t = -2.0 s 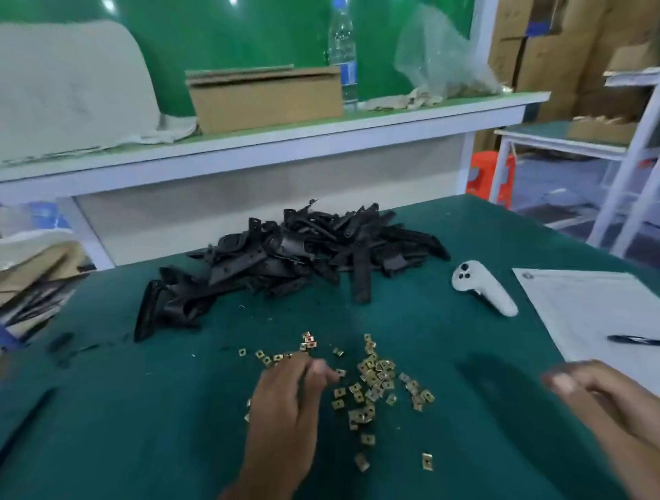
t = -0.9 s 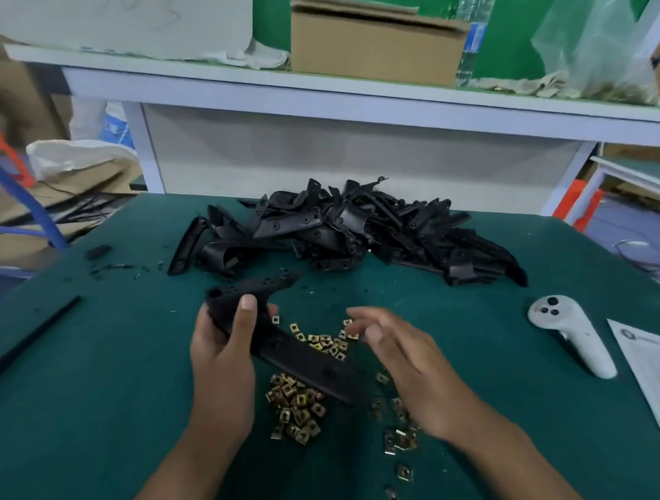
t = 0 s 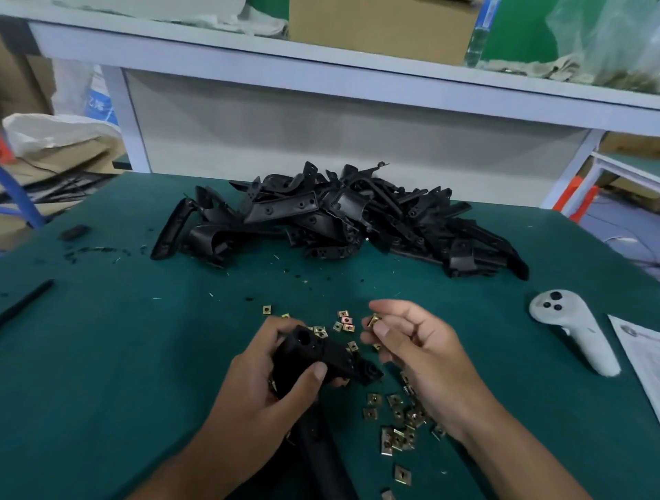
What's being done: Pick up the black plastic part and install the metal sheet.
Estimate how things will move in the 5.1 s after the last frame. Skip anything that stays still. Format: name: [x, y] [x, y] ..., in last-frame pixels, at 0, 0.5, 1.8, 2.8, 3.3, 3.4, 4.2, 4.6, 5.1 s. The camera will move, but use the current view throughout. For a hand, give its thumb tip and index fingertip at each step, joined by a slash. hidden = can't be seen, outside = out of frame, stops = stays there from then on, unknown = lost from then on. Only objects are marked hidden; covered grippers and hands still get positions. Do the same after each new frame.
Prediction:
black plastic part: [315, 412] [319, 421] [341, 449] [334, 440] [347, 430] [348, 428] [335, 427] stops
small brass metal clip: [373, 322] [366, 332] [351, 355] [339, 365] [343, 371] [342, 371] [317, 371] stops
left hand: [321, 363]/[315, 337] [326, 361]/[328, 351] [349, 387]/[346, 364] [338, 379]/[334, 347] [342, 389]/[342, 361] [341, 387]/[342, 361] [347, 403]/[341, 363] stops
right hand: [375, 323]/[368, 305] [366, 336]/[361, 324] [362, 362]/[363, 349] [355, 360]/[348, 340] [361, 379]/[350, 359] [360, 367]/[354, 361] [371, 342]/[357, 328] [377, 337]/[363, 329] [376, 337]/[368, 326]

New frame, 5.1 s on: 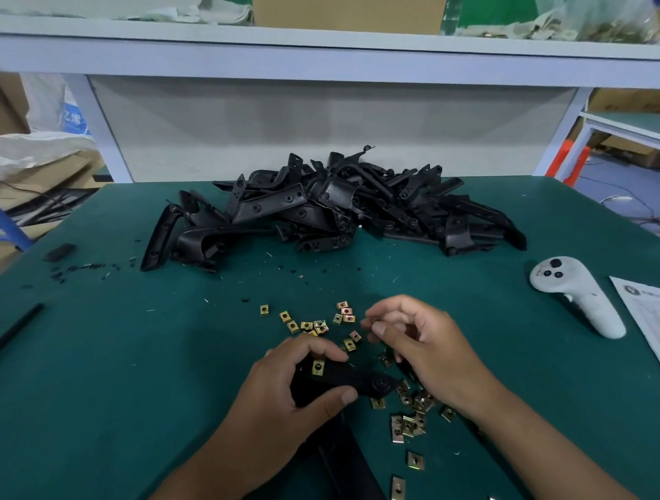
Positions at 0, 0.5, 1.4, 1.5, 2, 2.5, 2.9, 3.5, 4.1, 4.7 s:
black plastic part: [333, 428] [333, 430] [339, 435] [338, 436] [346, 429] [348, 437] [349, 444] [347, 448] [340, 426] [340, 412]
small brass metal clip: [319, 367] [314, 367] [310, 368] [310, 368] [309, 366] [313, 372] [317, 373] [314, 375] [300, 363] [298, 360]
small brass metal clip: [370, 327] [363, 332] [352, 369] [352, 370] [350, 359] [356, 352] [354, 355] [351, 355] [343, 344] [335, 343]
left hand: [353, 394]/[341, 358] [355, 396]/[347, 360] [351, 388]/[343, 355] [351, 389]/[343, 357] [347, 384]/[340, 355] [354, 389]/[344, 356] [357, 392]/[347, 358] [355, 392]/[338, 350] [347, 374]/[336, 339] [342, 371]/[330, 333]
right hand: [376, 325]/[367, 315] [369, 332]/[358, 319] [352, 349]/[354, 363] [350, 359]/[351, 363] [348, 358]/[349, 350] [359, 347]/[353, 351] [353, 350]/[350, 357] [347, 347]/[352, 353] [356, 358]/[346, 342] [343, 360]/[336, 321]

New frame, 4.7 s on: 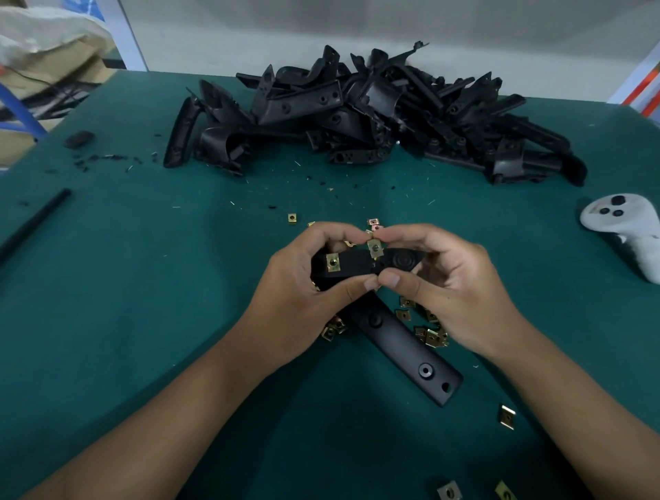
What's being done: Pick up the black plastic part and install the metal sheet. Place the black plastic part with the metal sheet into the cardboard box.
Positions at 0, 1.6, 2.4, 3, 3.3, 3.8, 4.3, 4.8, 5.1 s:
black plastic part: [373, 314] outside hidden hidden hidden hidden hidden hidden hidden
black plastic part: [382, 98] [382, 98] [382, 98] [382, 98] [381, 91] [376, 96] [385, 227] [310, 283] [330, 303]
small brass metal clip: [333, 262] outside hidden hidden hidden hidden hidden hidden hidden
left hand: [377, 277]/[369, 240] outside [563, 301]/[538, 334] [287, 208]/[312, 241] [287, 206]/[311, 240] [287, 207]/[313, 237] [292, 197]/[327, 207] [310, 220]/[300, 221] [333, 234]/[321, 234]
right hand: [384, 265]/[377, 226] outside outside [379, 164]/[403, 103] [383, 150]/[379, 95] [394, 121]/[387, 115] [434, 201]/[399, 202] [375, 282]/[366, 253] [381, 269]/[377, 261]

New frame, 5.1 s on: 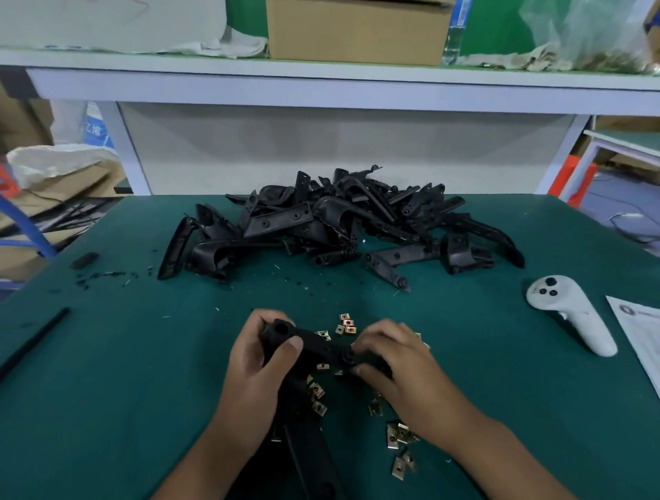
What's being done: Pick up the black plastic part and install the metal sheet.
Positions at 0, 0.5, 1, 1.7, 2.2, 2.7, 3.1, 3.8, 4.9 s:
black plastic part: [299, 407] [348, 415] [346, 423] [356, 435] [353, 412] [340, 422] [343, 422] [339, 427] [343, 430]
small brass metal clip: hidden [371, 326] [360, 340] [357, 352] [336, 344] [325, 362] [324, 368] stops
small brass metal clip: hidden hidden hidden hidden hidden hidden [366, 335] [365, 356] [362, 361]
left hand: [300, 341]/[292, 339] [348, 372]/[337, 346] [350, 369]/[341, 339] [364, 385]/[353, 349] [342, 362]/[339, 335] [344, 374]/[340, 338] [362, 393]/[353, 353] [360, 388]/[343, 352] [363, 389]/[345, 356]
right hand: [350, 365]/[347, 357] [372, 322]/[365, 318] [368, 340]/[354, 329] [362, 352]/[359, 347] [383, 309]/[361, 321] [365, 371]/[345, 351] [365, 336]/[365, 331] [359, 343]/[365, 347] [358, 349]/[353, 352]

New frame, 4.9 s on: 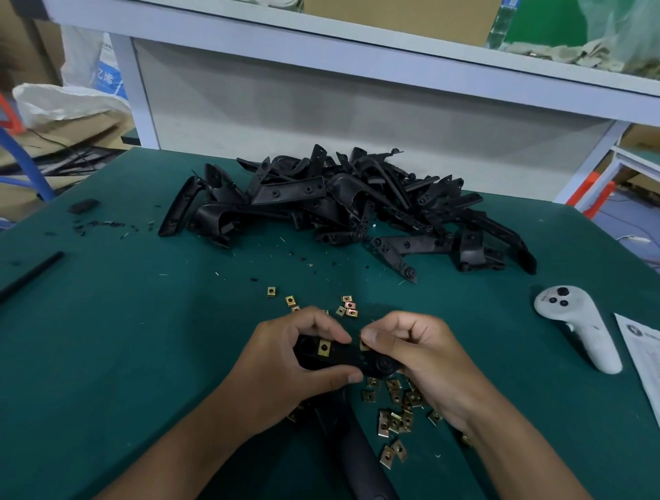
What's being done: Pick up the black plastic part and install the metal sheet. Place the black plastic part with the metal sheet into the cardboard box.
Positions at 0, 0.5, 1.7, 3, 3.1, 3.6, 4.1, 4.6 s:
black plastic part: [338, 412] [336, 414] outside hidden hidden hidden hidden hidden
black plastic part: [410, 245] [410, 245] [410, 245] [410, 245] [410, 241] [354, 359] [241, 337] [310, 368]
small brass metal clip: [324, 347] [320, 343] outside hidden hidden hidden hidden hidden
small brass metal clip: [364, 344] [358, 352] outside hidden hidden hidden hidden hidden
left hand: [363, 373]/[348, 337] [360, 368]/[354, 323] outside [261, 294]/[280, 309] [256, 293]/[277, 305] [258, 293]/[293, 289] [245, 259]/[268, 283] [334, 327]/[355, 346]
right hand: [363, 332]/[356, 335] [368, 316]/[352, 337] outside [374, 266]/[398, 234] [384, 258]/[395, 240] [362, 295]/[353, 306] [341, 365]/[341, 336] [369, 329]/[367, 318]

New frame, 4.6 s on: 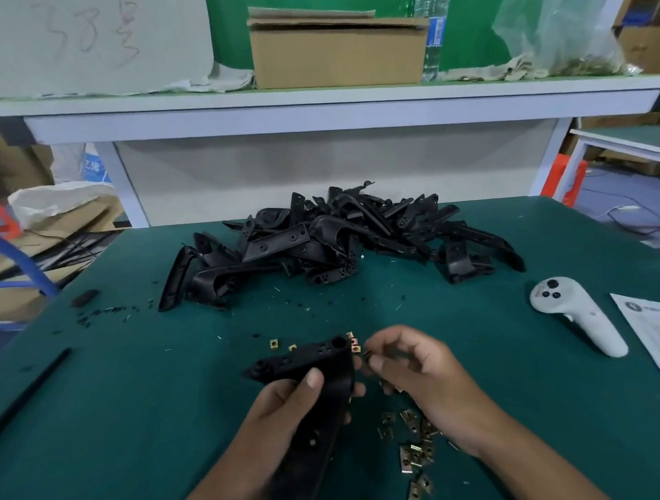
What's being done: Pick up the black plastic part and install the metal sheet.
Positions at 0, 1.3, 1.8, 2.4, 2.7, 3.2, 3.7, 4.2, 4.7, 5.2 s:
black plastic part: [318, 418] [369, 486] [369, 491] [359, 481] [348, 471] [349, 471] [358, 477] [347, 476] stops
small brass metal clip: [366, 356] [375, 403] [377, 406] [365, 395] [353, 394] [352, 395] [360, 399] [335, 398] [342, 405] [341, 401]
small brass metal clip: hidden hidden hidden hidden hidden hidden [388, 353] [383, 352] [380, 364] [378, 382]
left hand: [334, 371]/[358, 385] [393, 434]/[394, 440] [388, 439]/[395, 446] [381, 432]/[368, 415] [367, 412]/[362, 385] [366, 414]/[362, 400] [378, 420]/[376, 397] [375, 417]/[376, 386] [382, 427]/[382, 400] [379, 423]/[375, 402]
right hand: [370, 364]/[365, 355] [369, 386]/[362, 390] [368, 392]/[367, 396] [375, 374]/[354, 382] [370, 403]/[346, 379] [392, 360]/[381, 347] [387, 353]/[388, 349] [392, 350]/[376, 349] [384, 364]/[373, 358] [377, 375]/[365, 371]

